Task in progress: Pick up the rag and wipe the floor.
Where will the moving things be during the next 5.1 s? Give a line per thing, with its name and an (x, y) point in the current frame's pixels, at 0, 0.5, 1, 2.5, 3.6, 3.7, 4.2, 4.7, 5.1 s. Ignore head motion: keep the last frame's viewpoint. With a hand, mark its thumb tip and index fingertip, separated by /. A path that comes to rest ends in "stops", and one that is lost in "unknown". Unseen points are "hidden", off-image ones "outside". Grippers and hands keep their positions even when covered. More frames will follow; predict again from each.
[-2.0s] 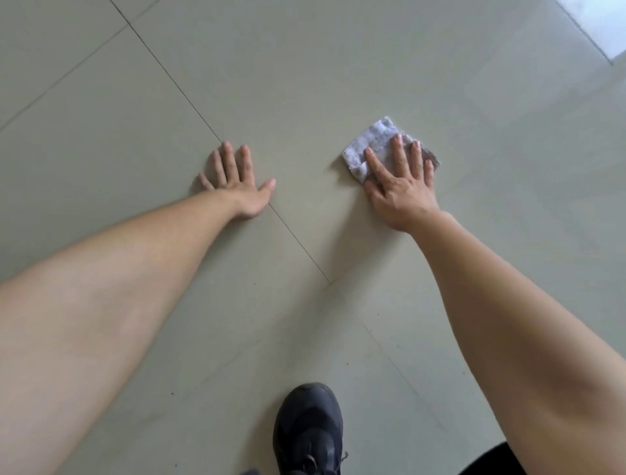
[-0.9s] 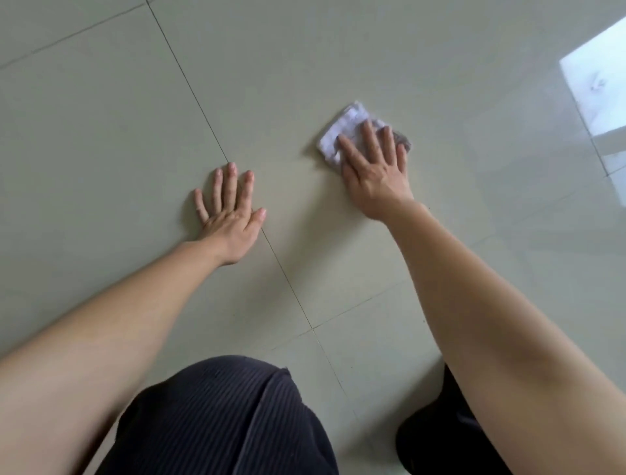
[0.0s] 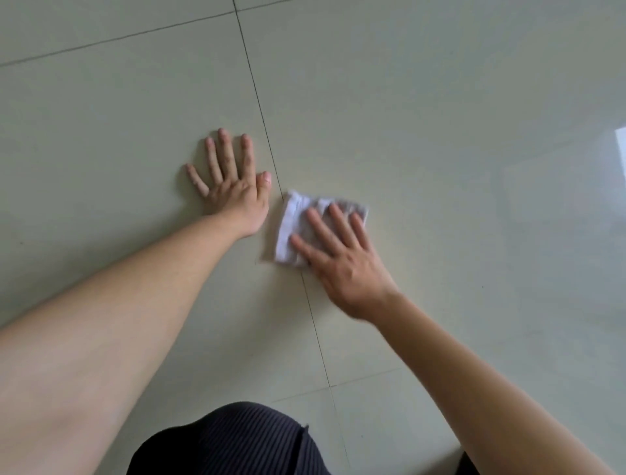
white rag: (317, 229) (274, 58) (366, 178) (483, 61) (457, 68) (520, 67) (475, 196) (448, 263) (548, 248)
left hand: (264, 173)/(243, 137) (265, 174)/(242, 136) (266, 174)/(244, 136) (263, 171)/(238, 138) (351, 133)/(328, 101) (350, 132)/(327, 99) (354, 145)/(333, 102) (386, 219)/(388, 182) (386, 219)/(387, 183)
right hand: (318, 259)/(298, 229) (270, 85)/(253, 62) (365, 208)/(346, 185) (459, 84)/(458, 58) (446, 99)/(438, 80) (494, 89)/(494, 66) (455, 226)/(450, 198) (428, 295)/(427, 260) (507, 268)/(533, 231)

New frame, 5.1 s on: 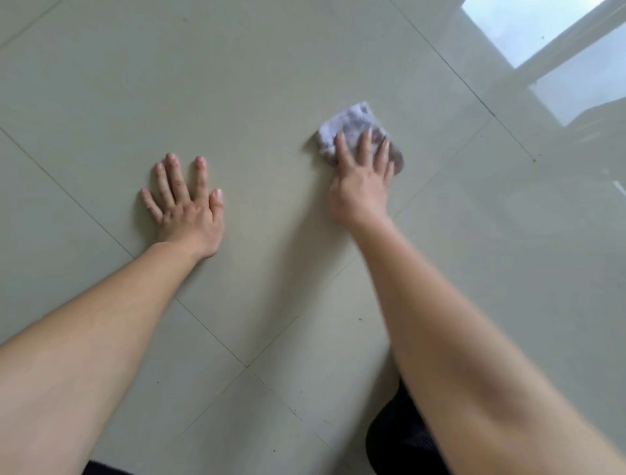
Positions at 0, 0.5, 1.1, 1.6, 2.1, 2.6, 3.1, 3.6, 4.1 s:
white rag: (360, 139) (397, 159) (395, 101) (426, 40) outside (192, 13) outside (292, 12) (298, 203)
left hand: (212, 192)/(195, 160) (213, 191)/(196, 159) (239, 106)/(206, 74) (237, 113)/(206, 82) (239, 112)/(206, 80) (237, 99)/(200, 73) (241, 109)/(206, 81) (241, 114)/(208, 82) (238, 250)/(222, 221)
right hand: (342, 175)/(342, 131) (382, 187)/(383, 154) (369, 131)/(379, 97) (397, 61)/(410, 33) (348, 3)/outside (210, 44)/(188, 30) outside (289, 46)/(277, 24) (324, 235)/(289, 209)

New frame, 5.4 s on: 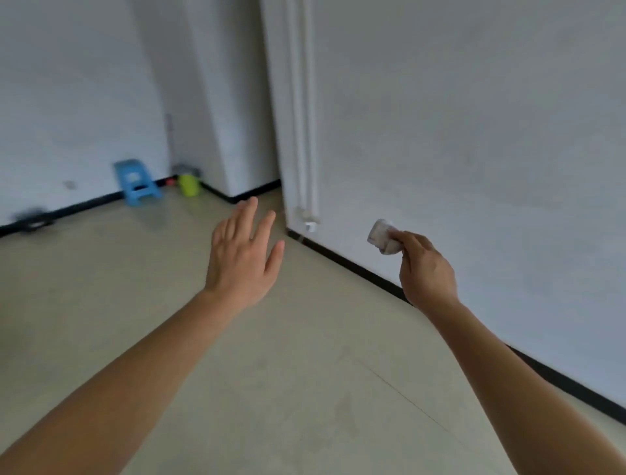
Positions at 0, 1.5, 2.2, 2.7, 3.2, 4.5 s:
white rag: (385, 237) (49, 152) (91, 129) (71, 119) (90, 115) (120, 138)
left hand: (278, 243)/(267, 217) outside (49, 124)/(45, 119) (40, 117)/(36, 115) (63, 112)/(61, 108) (106, 140)/(108, 140)
right hand: (411, 256)/(393, 233) (66, 154)/(52, 147) (100, 131)/(93, 130) (80, 121)/(74, 117) (94, 115)/(92, 113) (122, 137)/(122, 138)

